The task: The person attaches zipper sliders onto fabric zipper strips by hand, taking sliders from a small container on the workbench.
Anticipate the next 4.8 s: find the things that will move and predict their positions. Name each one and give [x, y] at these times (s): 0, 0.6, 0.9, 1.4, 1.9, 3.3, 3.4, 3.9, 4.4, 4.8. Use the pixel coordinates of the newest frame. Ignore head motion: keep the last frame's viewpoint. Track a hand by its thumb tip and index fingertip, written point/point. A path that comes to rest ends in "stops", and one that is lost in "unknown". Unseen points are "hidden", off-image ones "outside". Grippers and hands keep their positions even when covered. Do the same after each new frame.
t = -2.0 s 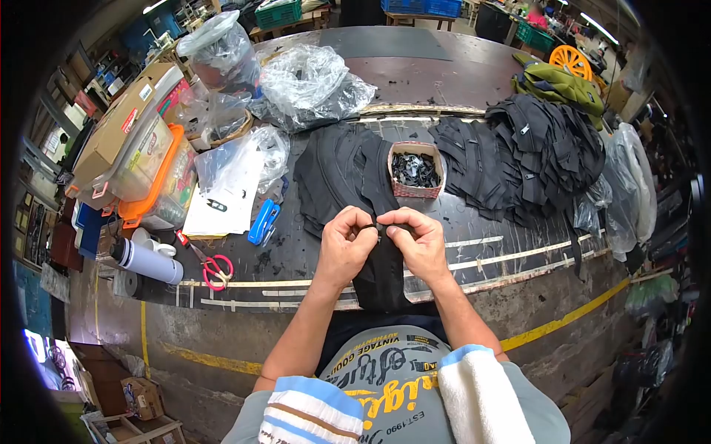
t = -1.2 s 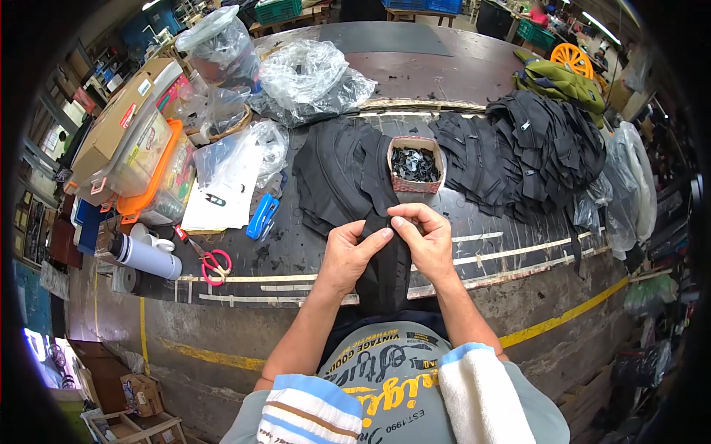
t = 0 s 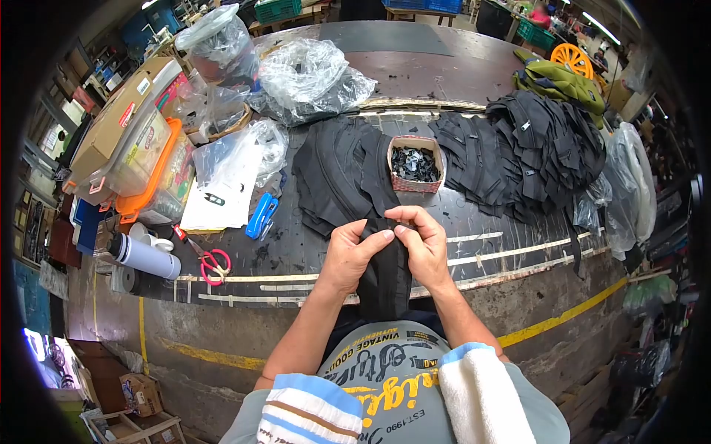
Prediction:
black fabric zipper strip: [386, 272] [386, 271] [383, 270] [380, 271] [388, 260] [361, 261] [372, 255] [377, 241] [379, 267] [368, 263]
left hand: [386, 235]/[390, 236] [386, 235]/[390, 236] [384, 238]/[387, 240] [380, 239]/[383, 243] [374, 225]/[373, 228] [275, 246]/[306, 227] [328, 250]/[340, 226] [377, 232]/[376, 224] [375, 235]/[375, 224] [360, 239]/[363, 229]
right hand: [402, 230]/[389, 217] [399, 232]/[387, 222] [397, 230]/[387, 221] [392, 233]/[380, 226] [391, 228]/[387, 226] [391, 209]/[394, 190] [387, 212]/[392, 187] [391, 210]/[388, 202] [391, 217]/[383, 221] [420, 165]/[416, 164]

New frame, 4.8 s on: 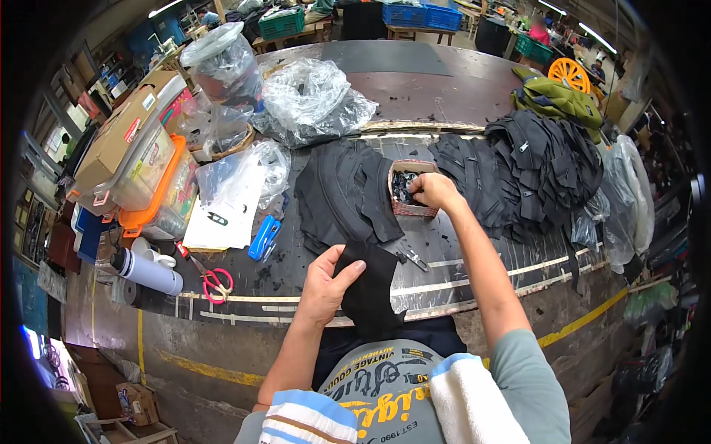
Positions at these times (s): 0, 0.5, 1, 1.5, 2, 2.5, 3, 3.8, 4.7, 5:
black fabric zipper strip: [369, 289] [360, 280] [330, 286] [342, 285] [367, 286] [369, 285] [379, 280] [386, 280] [392, 271] [392, 269]
small black zipper slider: hidden hidden [385, 264] [386, 259] [397, 216] [397, 224] [403, 233] [397, 227] [392, 232] [391, 229]
left hand: [361, 266]/[364, 256] [351, 262]/[353, 255] [323, 257]/[323, 257] [338, 261]/[338, 259] [360, 263]/[361, 262] [364, 259]/[365, 259] [374, 259]/[372, 255] [381, 253]/[379, 253] [387, 248]/[385, 247] [384, 242]/[384, 240]
right hand: [420, 189]/[416, 188] [417, 188]/[416, 188] [395, 265]/[392, 264] [397, 259]/[393, 258] [405, 221]/[399, 217] [404, 222]/[398, 212] [407, 235]/[403, 224] [402, 230]/[396, 220] [403, 237]/[396, 230] [399, 239]/[395, 227]

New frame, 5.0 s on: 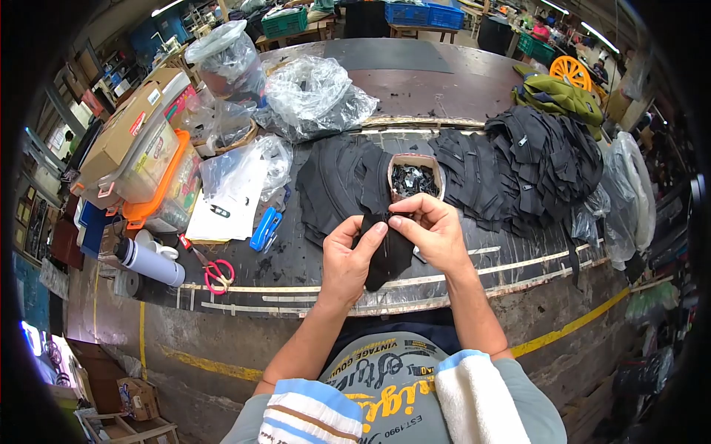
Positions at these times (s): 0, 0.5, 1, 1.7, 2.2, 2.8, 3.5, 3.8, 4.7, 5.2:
black fabric zipper strip: [389, 254] [393, 267] [403, 277] [391, 281] [396, 293] [391, 275] [391, 254] [387, 296] [368, 281] [378, 283]
small black zipper slider: [388, 215] [394, 223] [409, 249] [405, 252] [408, 267] [408, 245] [395, 213] [387, 254] [372, 231] [379, 234]
left hand: [380, 228]/[380, 226] [385, 234]/[386, 231] [396, 266]/[395, 253] unknown
right hand: [395, 225]/[391, 213] [398, 235]/[397, 219] [413, 256]/[411, 242] [408, 261]/[407, 247] [411, 276]/[408, 259] [410, 254]/[407, 236] [400, 225]/[399, 210] [393, 250]/[389, 238] [382, 237]/[374, 228] [386, 235]/[380, 228]

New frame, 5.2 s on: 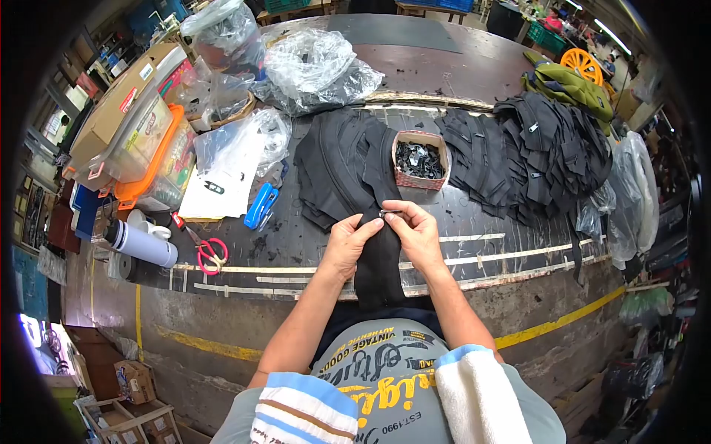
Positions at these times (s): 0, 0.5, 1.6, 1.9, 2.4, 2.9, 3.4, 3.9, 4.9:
left hand: [378, 224]/[381, 225] [377, 228]/[380, 228] [378, 231]/[381, 230] [377, 232]/[382, 229] [375, 232]/[378, 230] [374, 234]/[376, 231] [374, 233]/[372, 240] [376, 235]/[377, 237] [371, 241]/[374, 241]
right hand: [389, 216]/[383, 208] [390, 222]/[382, 216] [390, 228]/[382, 219] stops

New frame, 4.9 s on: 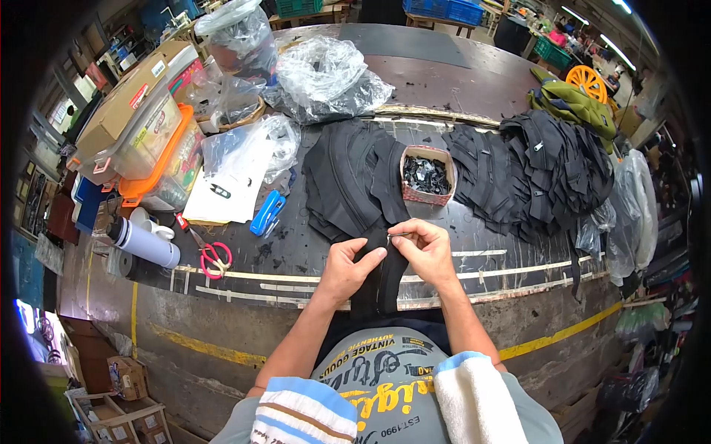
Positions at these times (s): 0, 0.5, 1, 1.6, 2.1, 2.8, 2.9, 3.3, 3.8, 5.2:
black fabric zipper strip: [379, 280] [376, 281] [379, 281] [379, 283] [384, 283] [384, 286] [386, 286] [385, 286] [386, 285] [362, 277]
small black zipper slider: [389, 236] hidden hidden hidden hidden [389, 244] [390, 244] [389, 246] [388, 247] [363, 241]
left hand: [379, 254]/[382, 255] [377, 253]/[378, 258] [372, 252]/[376, 261] [374, 254]/[380, 256] [385, 254]/[388, 253] [383, 254]/[386, 257] [384, 255]/[386, 258] [385, 259]/[387, 263] [385, 258]/[386, 262] [359, 254]/[361, 253]
right hand: [396, 244]/[392, 237] [394, 241]/[391, 225] [393, 237]/[385, 238] [393, 250]/[388, 239] [391, 248]/[392, 235] [396, 253]/[392, 242] [398, 253]/[394, 242] [397, 254]/[391, 244] [396, 255]/[391, 245] [367, 247]/[366, 231]

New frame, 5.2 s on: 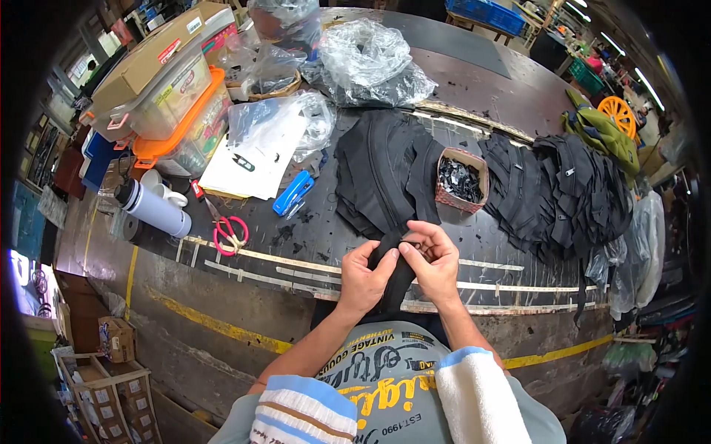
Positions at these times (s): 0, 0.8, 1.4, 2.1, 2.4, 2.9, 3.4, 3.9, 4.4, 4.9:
black fabric zipper strip: [394, 277] [422, 286] [416, 289] [413, 289] [413, 292] [411, 294] [411, 295] [416, 290] stops
small black zipper slider: [401, 241] [436, 253] [426, 258] [419, 252] [414, 249] [413, 258] [416, 255] [426, 251] stops
left hand: [395, 254]/[396, 253] [422, 270]/[418, 269] [418, 270]/[413, 268] [411, 262]/[411, 261] [408, 261]/[410, 259] [406, 264]/[410, 260] [408, 260]/[413, 258] [418, 266]/[425, 263] [417, 268]/[419, 271] [420, 270]/[413, 276]
right hand: [405, 248]/[406, 231] [442, 255]/[442, 252] [431, 262]/[431, 255] [424, 264]/[423, 249] [423, 265]/[419, 252] [423, 265]/[416, 256] [426, 264]/[418, 254] [432, 258]/[427, 247] [432, 263]/[426, 253] [434, 262]/[432, 251]

